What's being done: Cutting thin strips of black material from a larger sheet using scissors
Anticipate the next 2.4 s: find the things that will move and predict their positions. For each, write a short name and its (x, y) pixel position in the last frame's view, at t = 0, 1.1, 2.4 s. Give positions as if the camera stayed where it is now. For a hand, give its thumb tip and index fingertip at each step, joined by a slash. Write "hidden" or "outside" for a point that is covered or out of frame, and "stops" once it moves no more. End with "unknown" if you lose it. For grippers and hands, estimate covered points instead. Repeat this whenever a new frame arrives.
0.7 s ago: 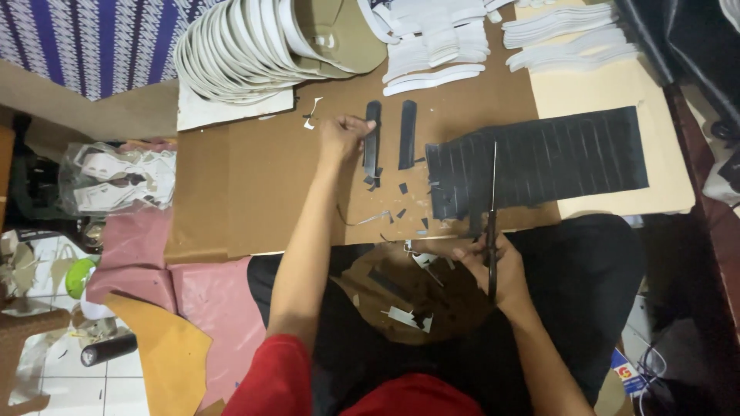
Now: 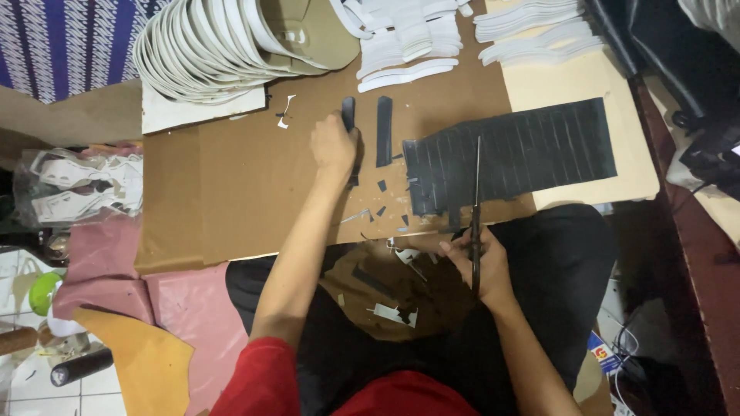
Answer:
black-handled scissors: (476, 222) (477, 218) (455, 226)
thin black strip: (349, 127) (433, 150) (426, 167)
left hand: (354, 133)/(342, 124) (435, 138)/(446, 153) (430, 161)/(433, 170)
right hand: (444, 246)/(461, 247) (467, 235)/(460, 244) (449, 244)/(453, 262)

